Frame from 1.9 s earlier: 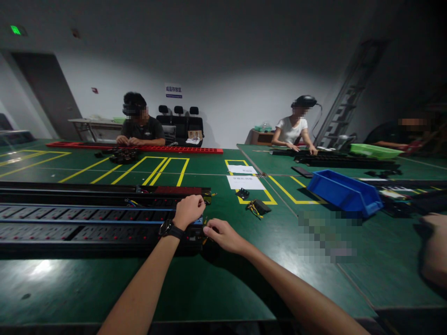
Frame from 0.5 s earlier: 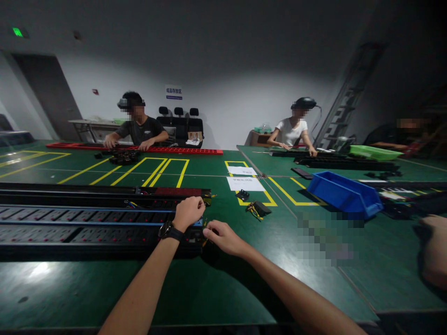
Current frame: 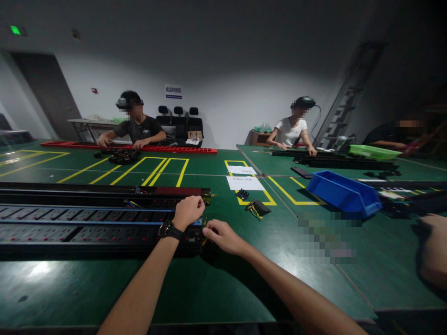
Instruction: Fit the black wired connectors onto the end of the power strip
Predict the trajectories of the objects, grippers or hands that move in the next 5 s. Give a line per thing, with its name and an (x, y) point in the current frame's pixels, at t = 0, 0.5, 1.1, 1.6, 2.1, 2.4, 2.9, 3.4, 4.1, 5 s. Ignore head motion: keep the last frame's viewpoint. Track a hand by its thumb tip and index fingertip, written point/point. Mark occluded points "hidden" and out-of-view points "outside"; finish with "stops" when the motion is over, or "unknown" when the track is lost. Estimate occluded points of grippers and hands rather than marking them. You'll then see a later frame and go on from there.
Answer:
black socket connector: (242, 195) (242, 195) (242, 195) (242, 195) (242, 195) (242, 195) (242, 195) (241, 195) (232, 214) (227, 226)
right hand: (203, 230)/(210, 238) (203, 230)/(210, 238) (203, 230)/(210, 239) (203, 230)/(210, 238) (203, 229)/(209, 238) (203, 230)/(209, 238) (204, 228)/(209, 236) (238, 203)/(239, 195) (233, 208)/(235, 208) (226, 234)/(228, 224)

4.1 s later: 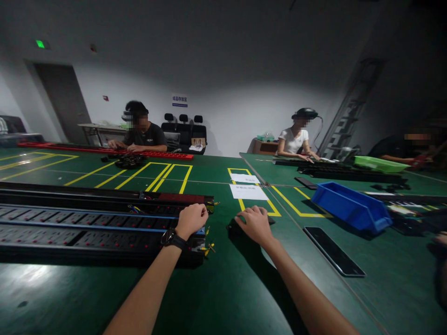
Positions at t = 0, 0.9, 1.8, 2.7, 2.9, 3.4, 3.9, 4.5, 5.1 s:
black socket connector: (235, 223) (231, 236) (225, 243) (216, 250) stops
right hand: (237, 217)/(238, 217) (229, 244)/(231, 233) (229, 250)/(227, 241) (217, 261)/(205, 245) (217, 259)/(205, 245) (218, 254)/(206, 244) (217, 252)/(207, 247) (217, 250)/(207, 246) (217, 248)/(207, 249)

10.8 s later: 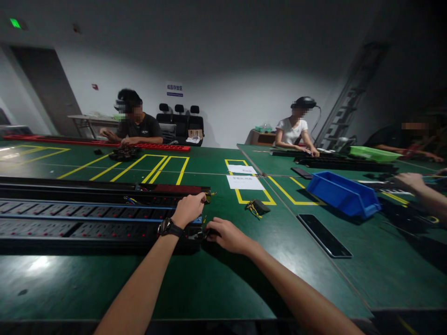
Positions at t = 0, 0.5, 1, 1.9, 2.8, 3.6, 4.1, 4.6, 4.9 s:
short yellow-green wire: hidden hidden hidden hidden hidden (254, 201) (228, 205) (231, 216) (227, 218)
left hand: (201, 203)/(205, 200) (201, 203)/(206, 201) (200, 203)/(205, 202) (201, 202)/(206, 202) (200, 202)/(204, 197) (200, 202)/(204, 198) (201, 195)/(205, 192) (202, 199)/(208, 197) (215, 208)/(218, 207)
right hand: (210, 238)/(204, 233) (211, 238)/(204, 234) (210, 238)/(204, 234) (210, 238)/(204, 234) (251, 200)/(246, 198) (257, 195)/(254, 195) (234, 198)/(233, 198) (227, 204)/(226, 204) (223, 208)/(221, 208)

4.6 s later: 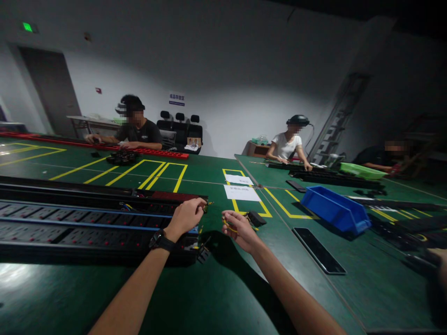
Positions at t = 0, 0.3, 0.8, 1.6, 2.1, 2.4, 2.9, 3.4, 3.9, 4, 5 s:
short yellow-green wire: (229, 227) (226, 228) (220, 225) (208, 205) (207, 206) (208, 204) (207, 203) (211, 204) (215, 207) stops
left hand: (200, 208)/(207, 206) (213, 218)/(215, 217) (217, 222)/(218, 221) (201, 219)/(203, 220) stops
right hand: (226, 214)/(224, 214) (221, 218)/(219, 218) (218, 222)/(217, 220) (211, 206)/(212, 201) (212, 206)/(212, 202) (212, 206)/(212, 202) (212, 203)/(213, 202) (215, 206)/(214, 203) (268, 210)/(266, 209) (267, 210)/(265, 210) (253, 219)/(247, 217)

